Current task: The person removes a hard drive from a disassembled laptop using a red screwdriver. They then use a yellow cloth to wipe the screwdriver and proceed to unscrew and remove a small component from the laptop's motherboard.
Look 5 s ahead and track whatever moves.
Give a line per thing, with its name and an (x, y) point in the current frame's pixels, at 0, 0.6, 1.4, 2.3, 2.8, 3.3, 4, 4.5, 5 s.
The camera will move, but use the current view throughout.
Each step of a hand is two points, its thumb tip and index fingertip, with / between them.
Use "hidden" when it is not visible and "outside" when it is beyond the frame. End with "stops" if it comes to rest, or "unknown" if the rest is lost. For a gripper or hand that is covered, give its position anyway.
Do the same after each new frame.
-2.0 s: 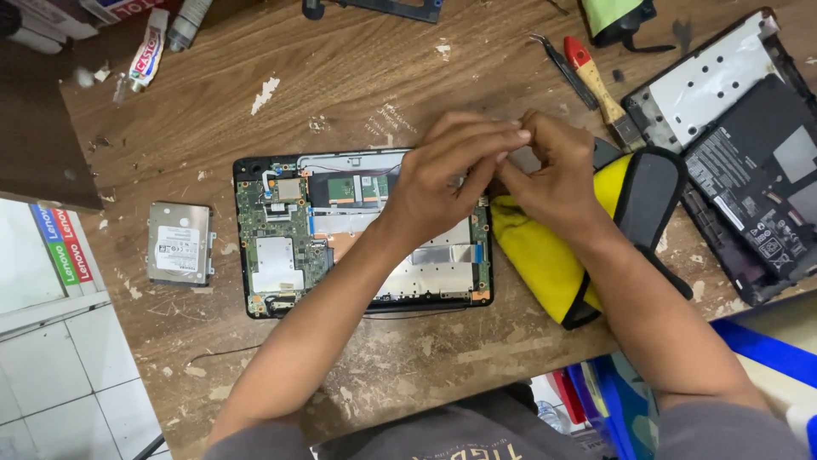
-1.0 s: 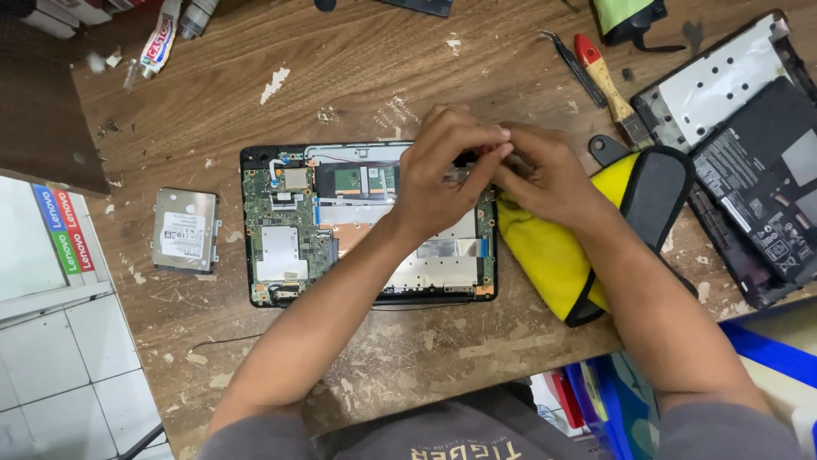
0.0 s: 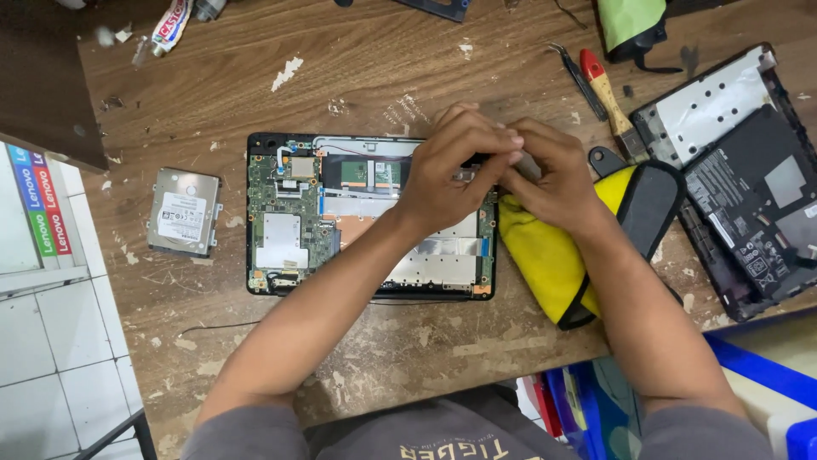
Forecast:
right hand: (491, 156)/(490, 153) (497, 153)/(494, 151) (495, 162)/(493, 152) (506, 155)/(499, 148) (498, 157)/(490, 147) (503, 152)/(500, 153) (504, 148)/(502, 142) (503, 151)/(504, 131) (505, 152)/(511, 131)

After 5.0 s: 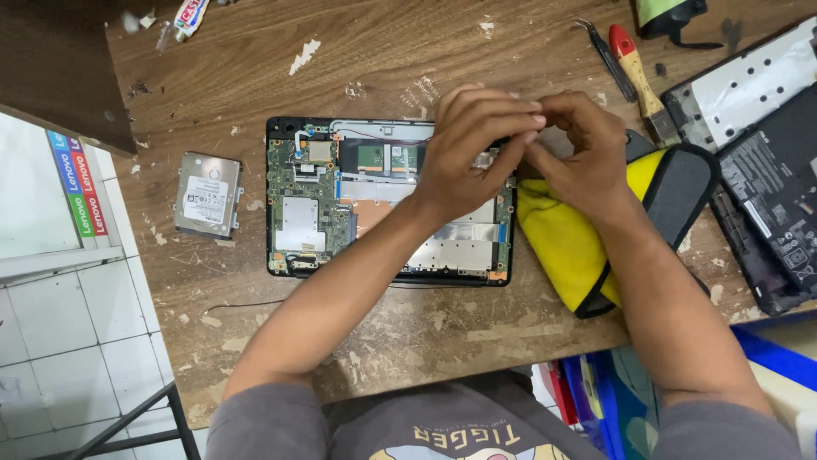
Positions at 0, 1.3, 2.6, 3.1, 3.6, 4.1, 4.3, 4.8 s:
left hand: (534, 135)/(541, 121) (535, 132)/(551, 109) (538, 132)/(550, 111) (537, 131)/(549, 106) (538, 135)/(547, 113) (539, 135)/(553, 112) (533, 133)/(553, 112) (536, 135)/(546, 121)
right hand: (523, 133)/(530, 111) (522, 130)/(515, 121) (523, 135)/(514, 128) (522, 135)/(509, 121) (522, 136)/(511, 122) stops

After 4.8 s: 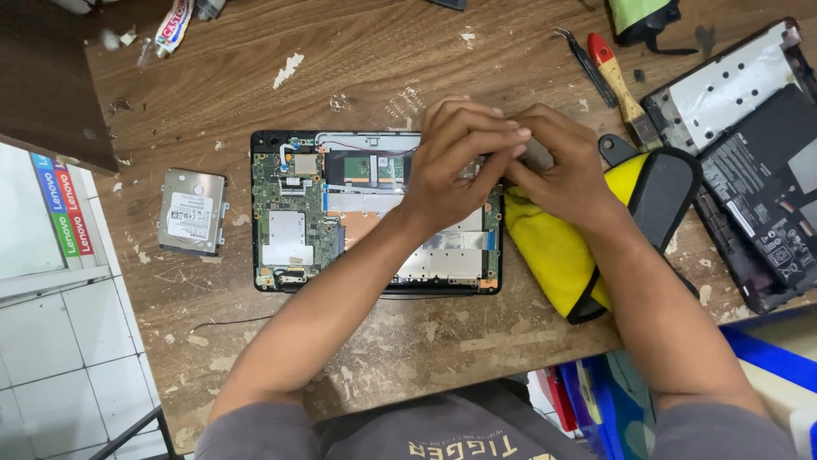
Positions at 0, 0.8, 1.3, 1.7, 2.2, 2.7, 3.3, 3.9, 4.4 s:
open laptop chassis with exposed motherboard: (377, 212) (377, 212) (377, 212) (377, 212) (377, 212) (377, 212) (368, 167) stops
left hand: (519, 146)/(528, 132) (520, 146)/(533, 130) (522, 148)/(529, 138) (520, 145)/(531, 134) (525, 148)/(531, 134) (518, 145)/(531, 122) (512, 130)/(535, 118) (529, 139)/(546, 126) (526, 140)/(538, 130)
right hand: (498, 147)/(497, 138) (500, 145)/(494, 138) (498, 148)/(494, 132) (501, 148)/(494, 130) (503, 142)/(496, 136) (511, 137)/(507, 136) (506, 137)/(521, 142) (508, 144)/(514, 142) (505, 149)/(504, 146)

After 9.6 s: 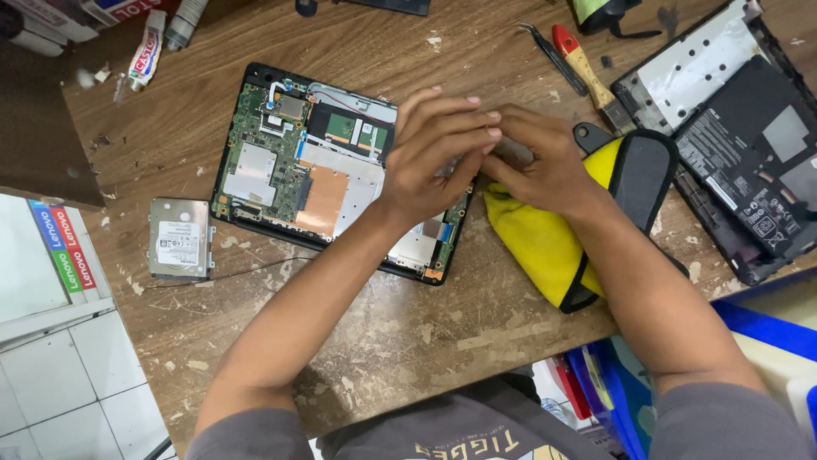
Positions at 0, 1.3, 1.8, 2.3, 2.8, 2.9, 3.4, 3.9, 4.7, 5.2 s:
open laptop chassis with exposed motherboard: (343, 174) (343, 174) (343, 174) (343, 174) (343, 174) (343, 174) (344, 182) (345, 180) (320, 160) (327, 158)
red screwdriver: hidden (535, 88) (531, 95) (528, 99) (529, 100) (529, 102) (510, 137) (484, 173) (442, 215) (429, 229)
left hand: (494, 143)/(502, 133) (494, 156)/(488, 159) (490, 156)/(486, 157) (490, 156)/(487, 145) (488, 147)/(483, 150) (484, 148)/(477, 149) (481, 174)/(471, 167) (460, 265)/(445, 204) (367, 288)/(398, 244) (350, 285)/(378, 244)
right hand: (476, 144)/(471, 130) (525, 88)/(557, 44) (511, 96)/(553, 59) (506, 105)/(548, 68) (506, 107)/(549, 72) (505, 108)/(550, 76) (481, 146)/(519, 110) (465, 184)/(484, 152) (431, 220)/(437, 184) (426, 228)/(443, 189)

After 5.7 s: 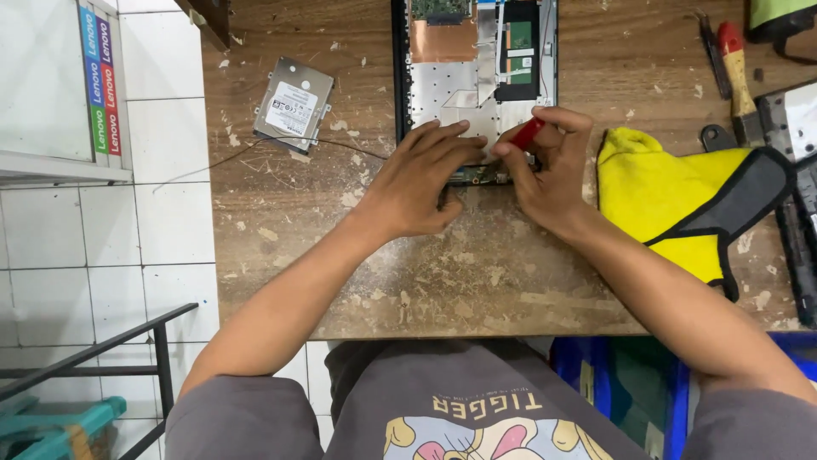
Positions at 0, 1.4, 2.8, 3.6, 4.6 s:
red screwdriver: (516, 143) (498, 172) (484, 171) (491, 161) (491, 163)
left hand: (450, 197)/(483, 158) (490, 181)/(518, 148) (493, 185)/(500, 165) (494, 167)/(505, 149) (502, 171)/(508, 149)
right hand: (504, 144)/(540, 114) (479, 177)/(508, 168) (476, 179)/(468, 174) (482, 179)/(479, 164) (475, 177)/(478, 172)

